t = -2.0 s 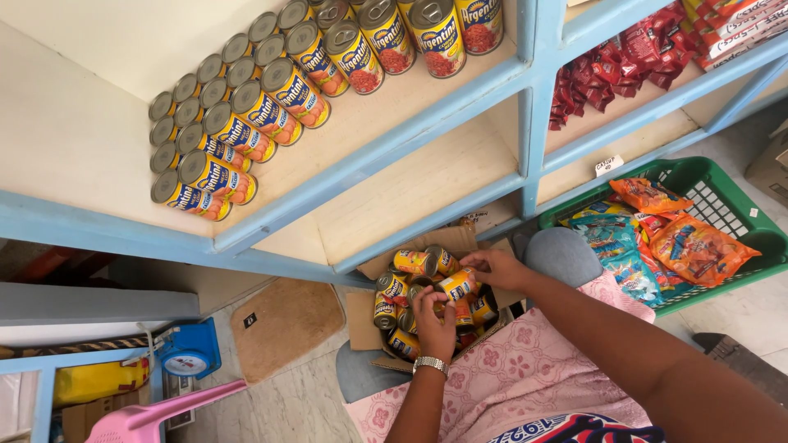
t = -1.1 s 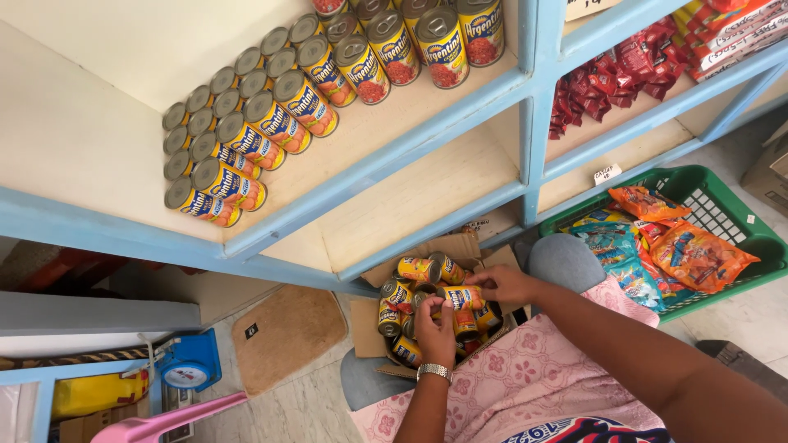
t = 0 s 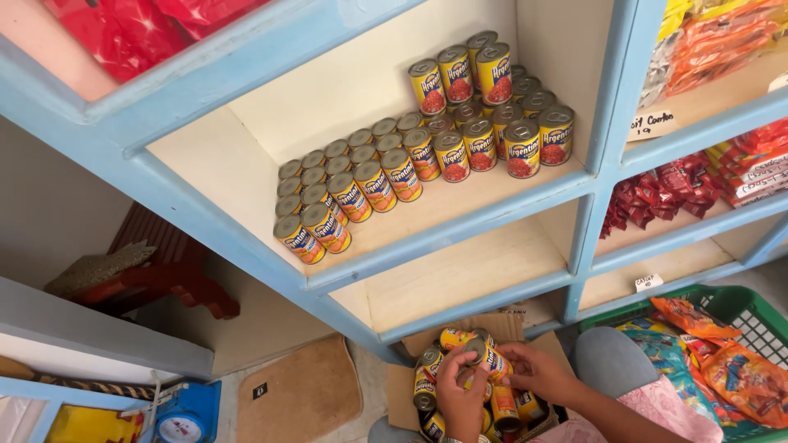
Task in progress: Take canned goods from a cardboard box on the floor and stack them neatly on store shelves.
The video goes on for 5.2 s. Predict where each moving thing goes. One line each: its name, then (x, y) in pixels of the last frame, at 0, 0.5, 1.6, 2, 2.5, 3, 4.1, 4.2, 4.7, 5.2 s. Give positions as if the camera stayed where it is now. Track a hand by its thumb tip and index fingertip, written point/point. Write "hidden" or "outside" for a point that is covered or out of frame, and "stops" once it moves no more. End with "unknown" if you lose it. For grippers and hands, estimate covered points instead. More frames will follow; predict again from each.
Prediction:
yellow Argentina meat loaf can: (488, 359) (460, 322) (392, 219) (383, 219) (380, 219) (377, 218) (362, 216) (362, 216) (363, 215) (357, 199)
left hand: (484, 365)/(475, 356) (456, 333)/(446, 321) (387, 232)/(377, 220) (383, 227)/(376, 219) (383, 229)/(373, 218) (389, 245)/(363, 234) (386, 254)/(368, 235) stops
right hand: (504, 382)/(492, 354) (478, 343)/(471, 311) (408, 245)/(404, 208) (398, 247)/(400, 213) (398, 247)/(395, 218) (398, 244)/(405, 225) (396, 247)/(383, 227) stops

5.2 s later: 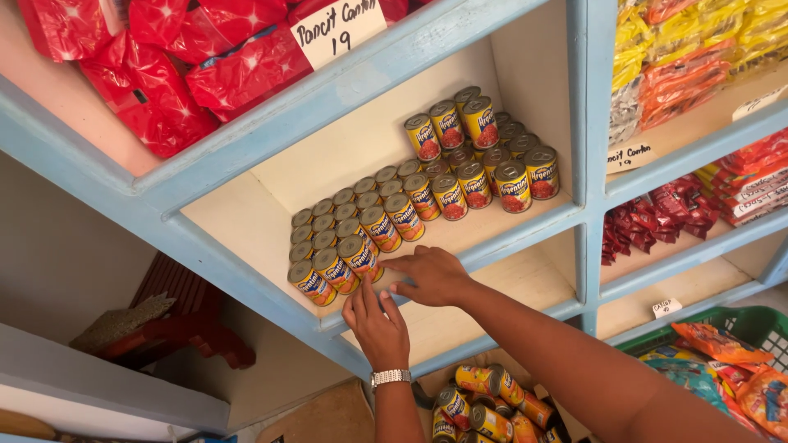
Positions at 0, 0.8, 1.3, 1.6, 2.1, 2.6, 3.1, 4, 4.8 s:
yellow Argentina meat loaf can: hidden (473, 425) (473, 425) (473, 425) (473, 420) (478, 416) (487, 412) (491, 407) (488, 393)
left hand: (385, 293)/(367, 273) (419, 348)/(410, 330) (464, 413)/(452, 389) (469, 427)/(454, 408) (471, 421)/(459, 420) (461, 414)/(460, 424) (472, 421)/(470, 428) (474, 418)/(469, 414) (477, 397)/(473, 389)
right hand: (394, 292)/(383, 267) (470, 355)/(449, 334) (509, 401)/(492, 379) (513, 438)/(491, 414) outside/(490, 421) (506, 416)/(492, 401) (507, 398)/(497, 391) (511, 410)/(499, 396) (512, 408)/(500, 389)

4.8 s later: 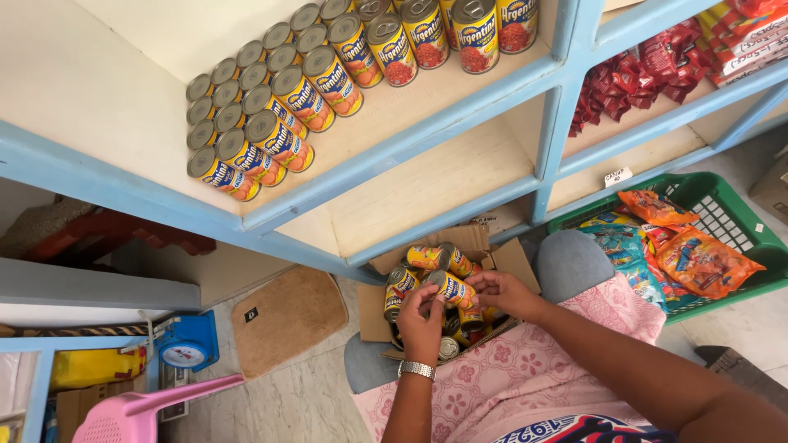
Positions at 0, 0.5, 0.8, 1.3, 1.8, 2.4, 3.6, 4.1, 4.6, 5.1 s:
yellow Argentina meat loaf can: (452, 290) (454, 280) (446, 264) (415, 234) (374, 175) (351, 148) (343, 149) (338, 142) (331, 138) (327, 138)
left hand: (440, 296)/(437, 288) (440, 287)/(436, 281) (432, 276)/(428, 270) (399, 250)/(393, 241) (358, 200)/(346, 191) (338, 153)/(330, 145) (343, 168)/(341, 175) (344, 166)/(336, 170) (341, 170)/(331, 162) (335, 170)/(328, 164)
right hand: (474, 301)/(464, 284) (473, 295)/(466, 276) (466, 280)/(458, 256) (441, 252)/(436, 226) (401, 198)/(396, 164) (371, 175)/(370, 141) (365, 176)/(372, 150) (367, 174)/(363, 142) (364, 176)/(347, 137) (360, 178)/(345, 138)

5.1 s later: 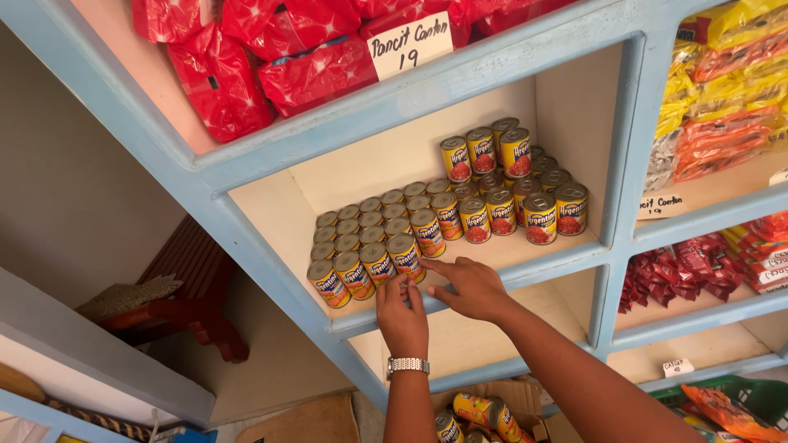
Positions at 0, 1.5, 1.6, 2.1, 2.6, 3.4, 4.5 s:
yellow Argentina meat loaf can: hidden (502, 442) (502, 442) (502, 436) (497, 436) (490, 441) (488, 426)
left hand: (412, 283)/(407, 278) outside outside outside (483, 435)/outside (488, 437)/(465, 442) (473, 418)/(470, 415)
right hand: (430, 293)/(422, 261) outside/(506, 432) outside/(513, 432) outside/(501, 413) (512, 434)/(500, 412) (510, 435)/(502, 419) (506, 435)/(498, 429)

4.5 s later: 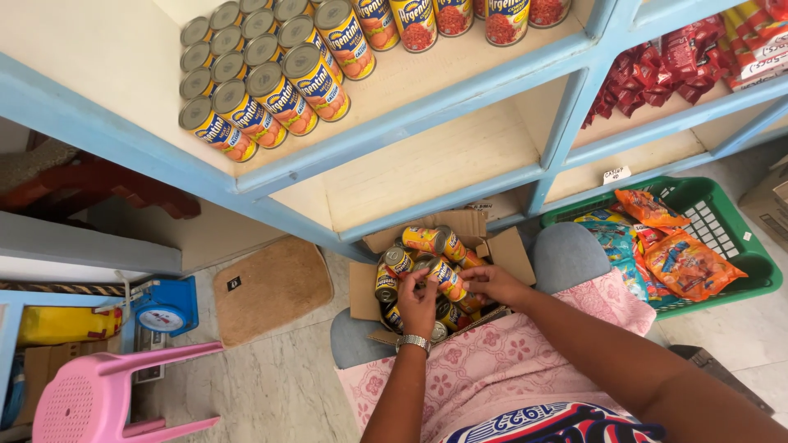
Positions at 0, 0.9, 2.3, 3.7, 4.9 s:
yellow Argentina meat loaf can: (447, 279) (454, 286) (432, 161) (387, 103) (376, 83)
left hand: (432, 276)/(428, 272) (442, 290)/(437, 285) (424, 185)/(408, 169) (384, 106)/(369, 94) (382, 128)/(373, 87)
right hand: (464, 285)/(456, 279) (467, 300)/(462, 281) (452, 191)/(450, 148) (410, 122)/(412, 94) (411, 122)/(401, 104)

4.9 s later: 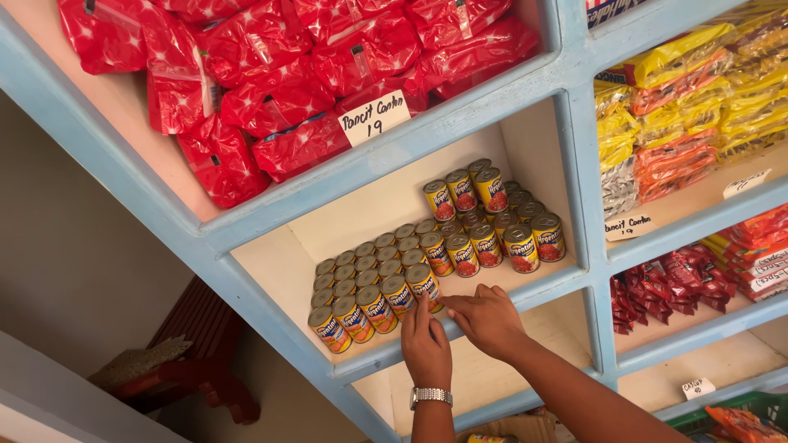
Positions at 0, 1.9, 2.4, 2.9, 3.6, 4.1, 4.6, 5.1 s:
yellow Argentina meat loaf can: (425, 288) (407, 270) stops
left hand: (430, 317)/(423, 291) outside unknown
right hand: (451, 313)/(443, 301) outside outside outside outside outside outside outside/(527, 436)

